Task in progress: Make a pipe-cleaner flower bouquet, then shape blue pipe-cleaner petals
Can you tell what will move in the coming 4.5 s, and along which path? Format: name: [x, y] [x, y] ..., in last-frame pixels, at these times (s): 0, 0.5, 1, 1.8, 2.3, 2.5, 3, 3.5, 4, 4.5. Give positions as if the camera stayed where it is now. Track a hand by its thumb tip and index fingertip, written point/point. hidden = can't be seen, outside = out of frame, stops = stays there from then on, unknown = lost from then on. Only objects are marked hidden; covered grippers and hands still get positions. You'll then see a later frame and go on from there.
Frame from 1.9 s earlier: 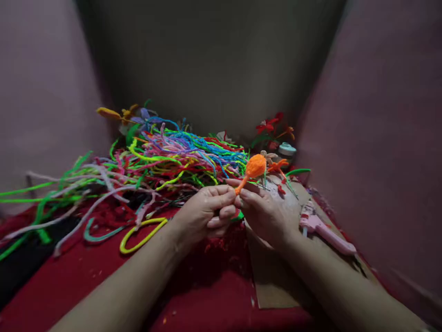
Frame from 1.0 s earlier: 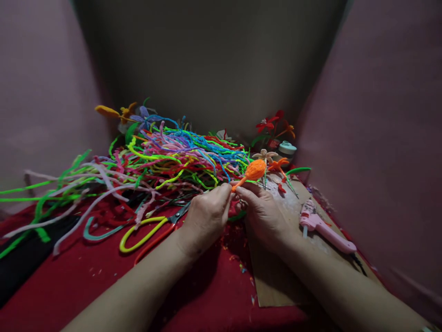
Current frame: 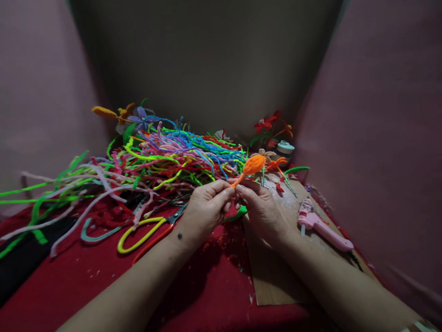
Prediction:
left hand: [237, 188]/[233, 201] [237, 189]/[238, 200] [235, 201]/[235, 201] [236, 199]/[234, 201] [231, 198]/[232, 199] [230, 196]/[232, 199] [235, 192]/[233, 203] [236, 193]/[238, 201] [233, 200]/[233, 202] [237, 191]/[235, 204]

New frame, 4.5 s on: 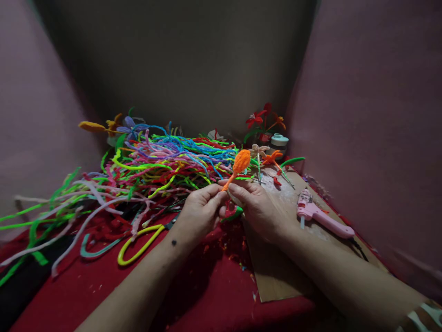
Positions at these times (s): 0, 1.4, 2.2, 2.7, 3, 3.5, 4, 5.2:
left hand: [229, 191]/[229, 204] [223, 194]/[224, 203] [225, 193]/[230, 203] [224, 200]/[227, 201] [224, 198]/[226, 197] [227, 193]/[228, 203] [228, 191]/[227, 201] [221, 195]/[223, 207]
right hand: [230, 185]/[219, 184] [228, 188]/[221, 185] [230, 192]/[219, 186] [229, 191]/[223, 187] [230, 190]/[221, 185] [228, 189]/[218, 186] [228, 188]/[219, 182] [227, 194]/[221, 187]

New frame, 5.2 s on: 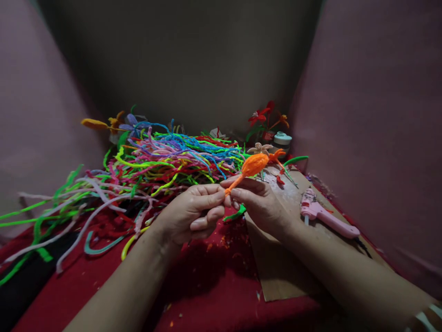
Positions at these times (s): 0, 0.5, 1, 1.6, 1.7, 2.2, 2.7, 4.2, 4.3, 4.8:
orange pipe-cleaner flower bud with stem: [251, 168] [250, 168] [249, 167] [253, 156] [253, 155] [261, 165] [250, 166] [247, 168] [248, 168] [244, 165]
left hand: [225, 194]/[228, 206] [233, 196]/[231, 198] [222, 197]/[225, 203] [233, 181]/[233, 192] [232, 184]/[233, 194] [238, 184]/[238, 191] [230, 195]/[235, 208] [232, 190]/[225, 203] [232, 191]/[226, 204] [227, 188]/[231, 200]
right hand: [232, 193]/[225, 185] [235, 188]/[230, 188] [233, 188]/[230, 188] [237, 181]/[232, 183] [237, 182]/[232, 187] [240, 178]/[233, 181] [233, 189]/[229, 196] [231, 187]/[221, 178] [231, 188]/[221, 179] [234, 186]/[227, 189]

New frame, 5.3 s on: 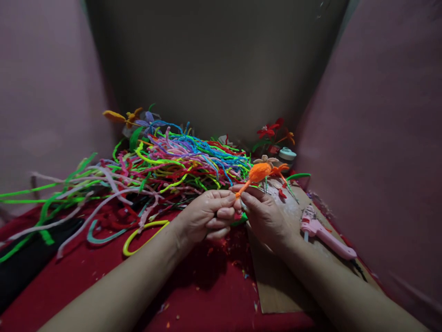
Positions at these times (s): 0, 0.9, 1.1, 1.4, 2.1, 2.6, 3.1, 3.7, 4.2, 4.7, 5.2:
left hand: [237, 196]/[240, 206] [234, 199]/[235, 209] [239, 198]/[239, 208] [241, 197]/[242, 207] [236, 206]/[238, 209] [237, 200]/[237, 209] [241, 195]/[238, 207] [236, 208]/[235, 208] [239, 198]/[234, 211] [240, 198]/[242, 210] [230, 201]/[232, 209]

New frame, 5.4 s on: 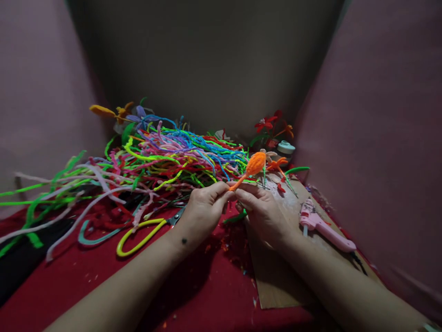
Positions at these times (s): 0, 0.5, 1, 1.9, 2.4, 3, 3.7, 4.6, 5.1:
orange pipe-cleaner flower bud with stem: [253, 167] [254, 167] [258, 170] [256, 169] [262, 174] [258, 169] [254, 165] [259, 170] [258, 167]
left hand: [232, 194]/[232, 204] [236, 193]/[237, 204] [235, 201]/[235, 200] [240, 193]/[239, 201] [234, 197]/[235, 193] [239, 196]/[235, 208] [236, 195]/[238, 204] [233, 201]/[235, 204] [238, 193]/[242, 198]

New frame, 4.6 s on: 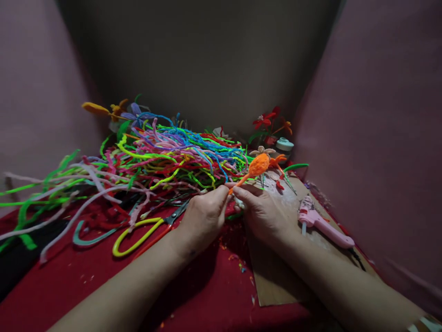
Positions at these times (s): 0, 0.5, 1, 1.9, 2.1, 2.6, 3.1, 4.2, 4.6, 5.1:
left hand: [230, 199]/[233, 202] [235, 191]/[239, 196] [237, 192]/[239, 207] [236, 191]/[235, 201] [237, 191]/[235, 200] [240, 201]/[240, 200] [225, 201]/[233, 201] [234, 193]/[235, 196] [237, 196]/[236, 202] [232, 193]/[234, 200]
right hand: [235, 190]/[229, 186] [234, 189]/[224, 185] [236, 188]/[227, 186] [236, 190]/[224, 183] [236, 189]/[223, 178] [237, 187]/[226, 182] [237, 185]/[226, 186] [232, 191]/[226, 183] [234, 191]/[229, 187] [234, 191]/[226, 183]

